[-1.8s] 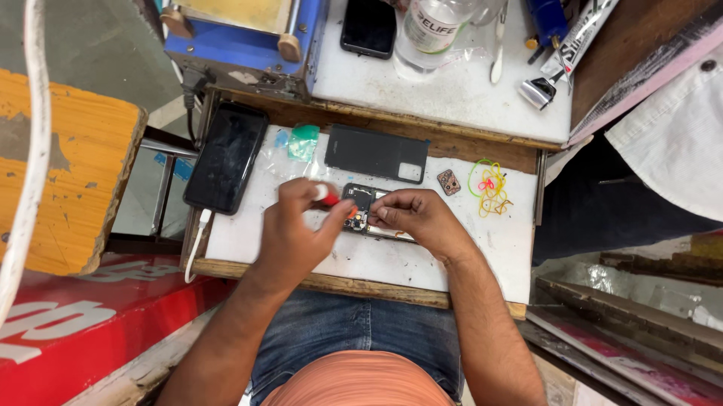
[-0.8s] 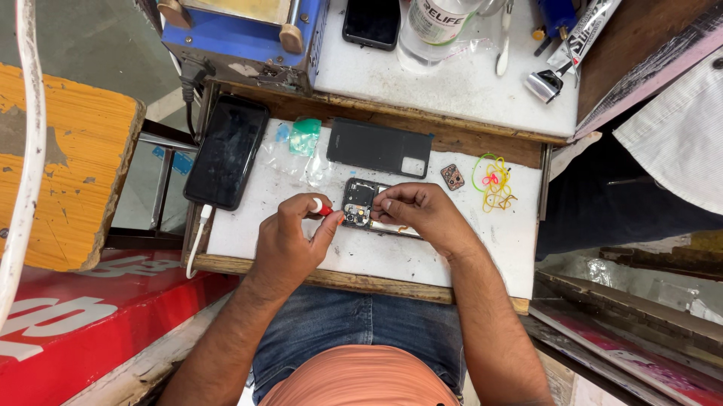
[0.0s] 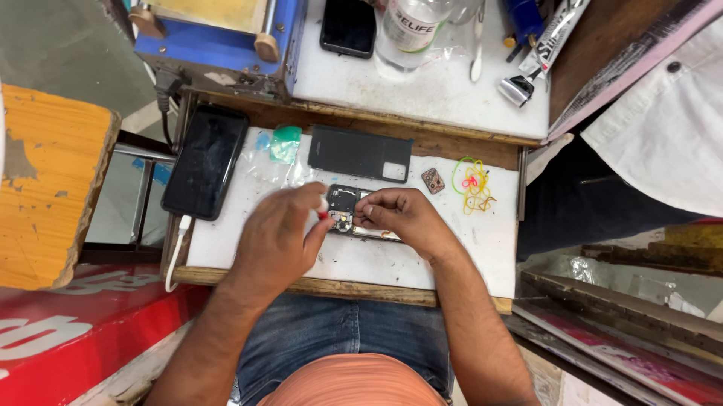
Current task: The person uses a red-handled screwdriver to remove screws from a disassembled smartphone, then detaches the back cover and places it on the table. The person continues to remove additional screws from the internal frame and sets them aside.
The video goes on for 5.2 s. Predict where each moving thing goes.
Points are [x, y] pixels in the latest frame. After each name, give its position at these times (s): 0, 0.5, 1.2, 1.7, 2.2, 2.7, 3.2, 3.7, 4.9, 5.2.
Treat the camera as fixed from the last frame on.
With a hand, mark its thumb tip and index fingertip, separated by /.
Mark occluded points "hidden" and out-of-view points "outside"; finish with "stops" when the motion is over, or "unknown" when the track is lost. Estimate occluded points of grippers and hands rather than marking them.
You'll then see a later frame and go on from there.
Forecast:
red-handled screwdriver: [323, 213] [333, 197] [301, 221] [309, 221] [313, 221] [313, 213] [310, 199] [309, 185] [330, 219] [330, 217]
left hand: [331, 226]/[319, 197] [351, 203]/[317, 185] [318, 222]/[285, 211] [323, 226]/[296, 214] [326, 226]/[302, 213] [336, 218]/[305, 196] [323, 206]/[290, 182] [321, 193]/[286, 167] [332, 227]/[318, 213] [333, 223]/[328, 201]

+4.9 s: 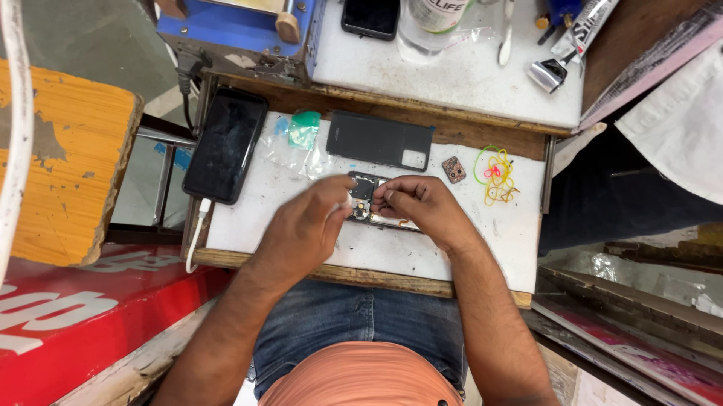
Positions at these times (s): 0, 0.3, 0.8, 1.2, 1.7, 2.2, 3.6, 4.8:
red-handled screwdriver: [347, 206] [347, 205] [347, 194] [334, 187] [339, 181] [328, 185] [334, 175] [339, 178]
left hand: [348, 215]/[335, 200] [350, 211]/[346, 189] [351, 205]/[346, 179] [352, 191]/[325, 169] [351, 192]/[327, 163] [340, 194]/[315, 168] [347, 183]/[325, 156] [337, 203]/[337, 189]

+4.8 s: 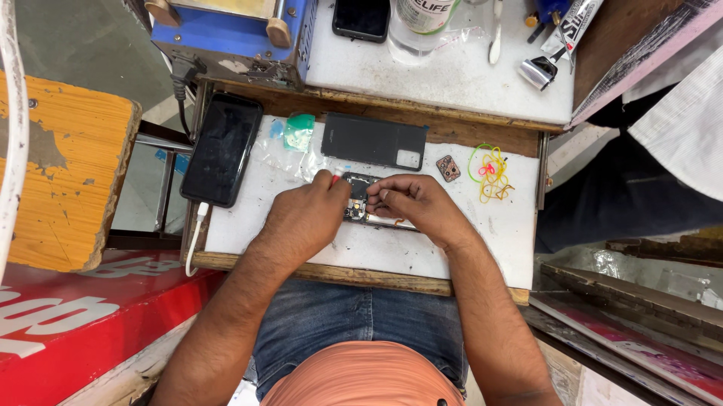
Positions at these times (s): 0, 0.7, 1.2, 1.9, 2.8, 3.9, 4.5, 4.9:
red-handled screwdriver: [337, 179] [337, 196] [347, 174] [291, 181] [283, 188] [356, 192] [380, 192] [394, 195]
disassembled smartphone: [387, 204] [388, 204] [389, 205] [392, 203] [392, 203] [358, 221] [350, 219] [351, 218]
left hand: [335, 204]/[335, 190] [350, 201]/[340, 166] [361, 179]/[341, 149] [300, 181]/[269, 156] [290, 187]/[258, 160] [371, 201]/[337, 177] [395, 202]/[372, 183] [411, 203]/[394, 183]
right hand: [384, 193]/[371, 192] [391, 180]/[375, 194] [384, 203]/[374, 196] [381, 139]/[370, 135] [393, 179]/[381, 129] [406, 246]/[418, 198] [407, 211]/[408, 202] [413, 208]/[414, 199]

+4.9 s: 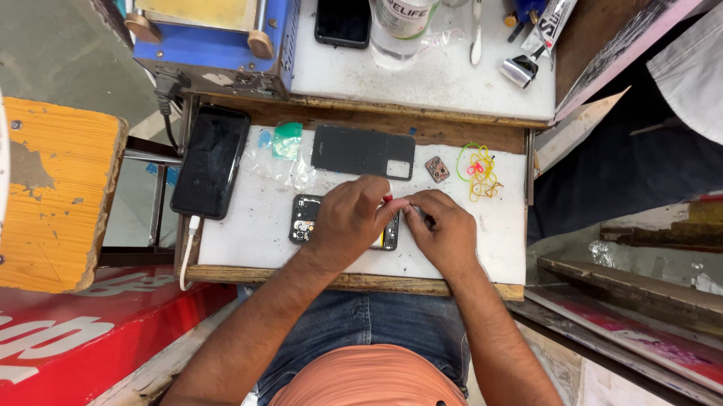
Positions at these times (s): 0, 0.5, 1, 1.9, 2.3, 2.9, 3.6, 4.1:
red-handled screwdriver: [386, 197] [391, 198] [390, 192] [394, 194] [354, 180] [289, 216] [327, 212] [390, 192]
left hand: [404, 205]/[385, 186] [402, 206]/[390, 185] [407, 195]/[388, 172] [396, 205]/[397, 179] [367, 186]/[337, 168] [293, 225]/[287, 190] [334, 215]/[323, 195] [403, 200]/[383, 184]
right hand: [406, 209]/[407, 200] [408, 209]/[407, 201] [401, 214]/[403, 202] [400, 213]/[402, 202] [393, 212]/[395, 205] [401, 209]/[399, 199] [394, 162]/[390, 152] [433, 212]/[425, 206]

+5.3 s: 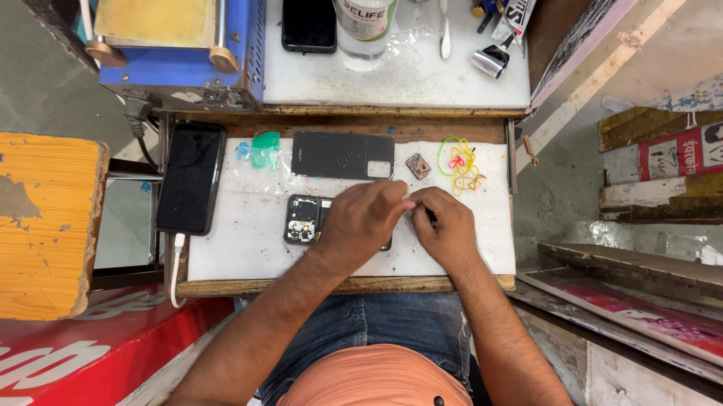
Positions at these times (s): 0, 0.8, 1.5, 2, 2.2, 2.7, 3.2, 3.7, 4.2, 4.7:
red-handled screwdriver: hidden [391, 190] [392, 189] [356, 182] [332, 189] [313, 201] [373, 206] [395, 209] hidden hidden
left hand: [414, 203]/[402, 188] [406, 194]/[388, 176] [408, 191]/[389, 179] [374, 186]/[344, 169] [348, 191]/[311, 178] [331, 202]/[293, 191] [389, 215]/[362, 196] [402, 218]/[395, 198] [410, 219]/[403, 197] [405, 216]/[396, 201]
right hand: [418, 208]/[413, 200] [406, 213]/[407, 202] [402, 213]/[408, 202] [395, 214]/[396, 203] [394, 212]/[398, 206] [393, 198]/[399, 186] [366, 146]/[363, 137] [418, 197]/[412, 187] [412, 222]/[413, 209] [404, 228]/[406, 214]

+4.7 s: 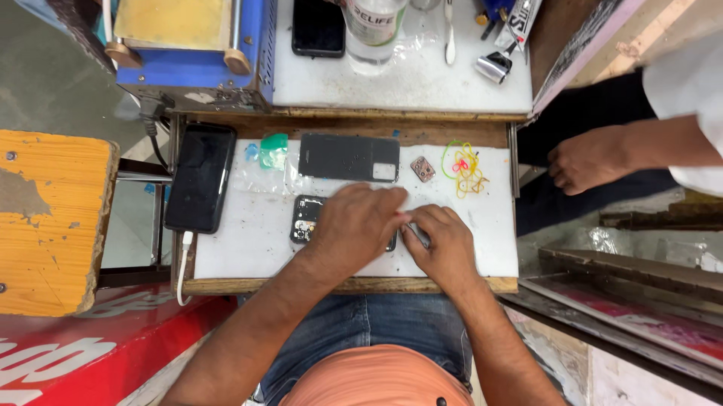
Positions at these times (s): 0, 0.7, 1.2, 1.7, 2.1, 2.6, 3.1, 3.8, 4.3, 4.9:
red-handled screwdriver: hidden [397, 209] [340, 207] [313, 229] [338, 233] [367, 222] [377, 225] [381, 227] [387, 226] [395, 225]
left hand: [408, 219]/[400, 203] [407, 219]/[395, 197] [353, 205]/[323, 199] [318, 227]/[285, 219] [346, 235]/[317, 223] [374, 227]/[352, 214] [386, 232]/[367, 217] [388, 235]/[371, 220] [401, 243]/[399, 231] [403, 234]/[394, 213]
right hand: [406, 231]/[408, 218] [405, 232]/[405, 219] [406, 232]/[404, 226] [399, 219]/[400, 209] [369, 168]/[368, 159] [425, 212]/[435, 215] [433, 222]/[433, 211] [403, 194]/[412, 192] [381, 176]/[377, 167] [394, 256]/[399, 205]

